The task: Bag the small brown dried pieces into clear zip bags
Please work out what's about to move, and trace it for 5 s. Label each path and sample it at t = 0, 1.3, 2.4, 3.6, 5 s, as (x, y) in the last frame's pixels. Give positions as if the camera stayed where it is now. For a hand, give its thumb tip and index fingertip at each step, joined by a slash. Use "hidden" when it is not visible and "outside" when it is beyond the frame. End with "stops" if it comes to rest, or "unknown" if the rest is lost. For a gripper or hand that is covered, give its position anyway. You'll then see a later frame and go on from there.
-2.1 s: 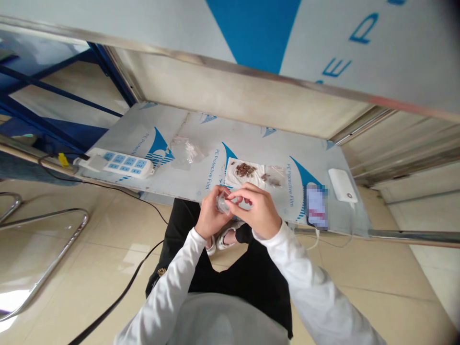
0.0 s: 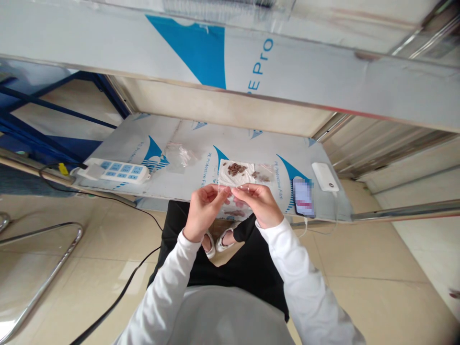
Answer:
small clear zip bag: (231, 203) (236, 201) (237, 205) (239, 209) hidden
left hand: (231, 189)/(230, 192) (231, 197)/(230, 197) (237, 205)/(237, 204) (241, 209)/(240, 209) (201, 193)/(207, 195)
right hand: (233, 191)/(234, 194) (241, 206)/(241, 200) (250, 205)/(250, 207) (250, 209)/(249, 212) unknown

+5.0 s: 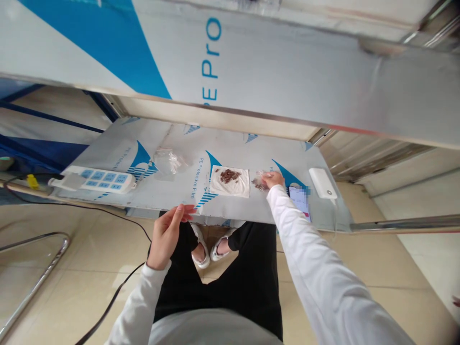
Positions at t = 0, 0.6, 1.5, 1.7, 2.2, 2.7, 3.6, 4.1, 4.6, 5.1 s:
small clear zip bag: hidden hidden (198, 208) (202, 218) (211, 235) (209, 230) (212, 244) (200, 240) (193, 242) (194, 239)
left hand: (184, 208)/(192, 209) (171, 178)/(169, 176) (200, 226)/(205, 224) (203, 229)/(207, 224) (208, 244)/(205, 251) (208, 238)/(204, 247) (218, 258)/(218, 236) (212, 242)/(206, 234) (205, 241)/(199, 236) (204, 240)/(200, 234)

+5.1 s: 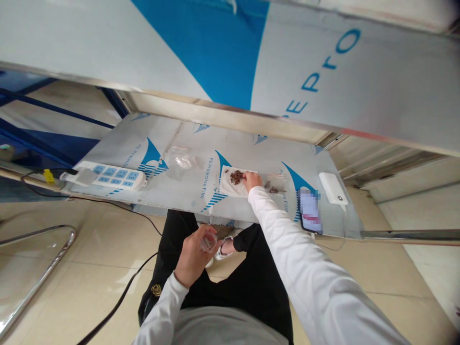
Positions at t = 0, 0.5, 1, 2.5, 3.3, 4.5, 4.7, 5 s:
small clear zip bag: (208, 241) (225, 230) (229, 238) (209, 229) (216, 231) (228, 231) (228, 231) (232, 230)
pinch of brown dried pieces: (243, 177) (228, 226) hidden hidden hidden hidden hidden hidden
pinch of brown dried pieces: hidden hidden hidden (237, 177) (220, 226) hidden hidden hidden
left hand: (218, 241)/(214, 235) (237, 232)/(231, 219) (232, 233)/(234, 226) (217, 228)/(211, 223) (225, 230)/(221, 223) (221, 232)/(221, 230) (226, 233)/(226, 230) (227, 227)/(225, 225)
right hand: (244, 179)/(243, 178) (236, 230)/(229, 227) (233, 237)/(227, 238) (238, 181)/(237, 181) (225, 228)/(223, 226) (236, 236)/(236, 213) (236, 231)/(234, 225) (238, 232)/(238, 220)

